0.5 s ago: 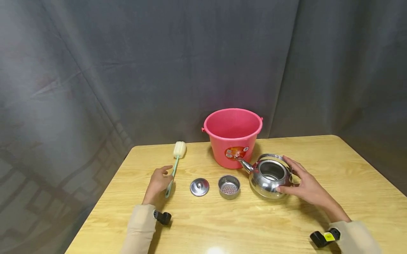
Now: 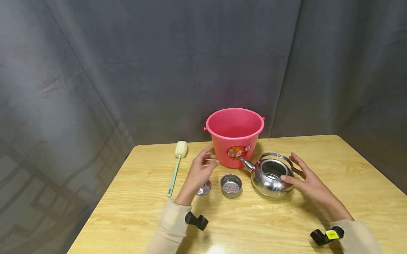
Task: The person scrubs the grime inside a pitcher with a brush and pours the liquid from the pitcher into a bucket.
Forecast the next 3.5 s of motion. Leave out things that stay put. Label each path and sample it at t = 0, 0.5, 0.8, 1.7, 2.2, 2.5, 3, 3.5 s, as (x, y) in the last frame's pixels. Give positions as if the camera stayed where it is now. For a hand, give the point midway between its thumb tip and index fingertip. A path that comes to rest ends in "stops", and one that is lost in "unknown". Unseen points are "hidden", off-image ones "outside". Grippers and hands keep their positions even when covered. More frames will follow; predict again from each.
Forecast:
stainless steel kettle pitcher: (272, 177) (273, 177) (275, 178) (277, 179) (281, 180) (284, 178) (286, 174) hidden
left hand: (219, 156) (262, 163) (264, 160) (270, 163) (275, 164) (277, 163) (265, 151) unknown
right hand: (293, 165) (305, 165) (303, 170) (301, 172) (303, 171) (311, 171) (313, 166) unknown

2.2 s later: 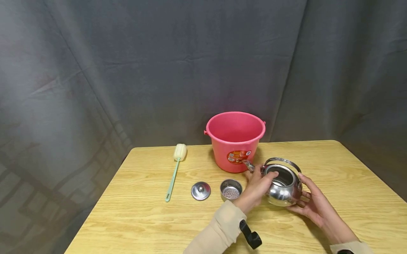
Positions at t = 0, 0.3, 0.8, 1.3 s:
left hand: (277, 169) (279, 169) (268, 156) unknown
right hand: (305, 177) (313, 177) (315, 172) unknown

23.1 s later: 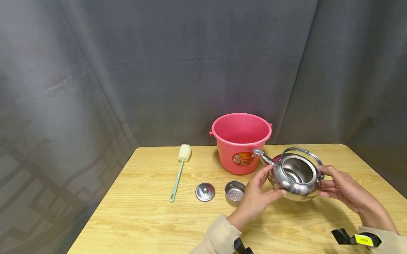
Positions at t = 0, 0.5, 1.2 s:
left hand: (284, 180) (288, 189) unknown

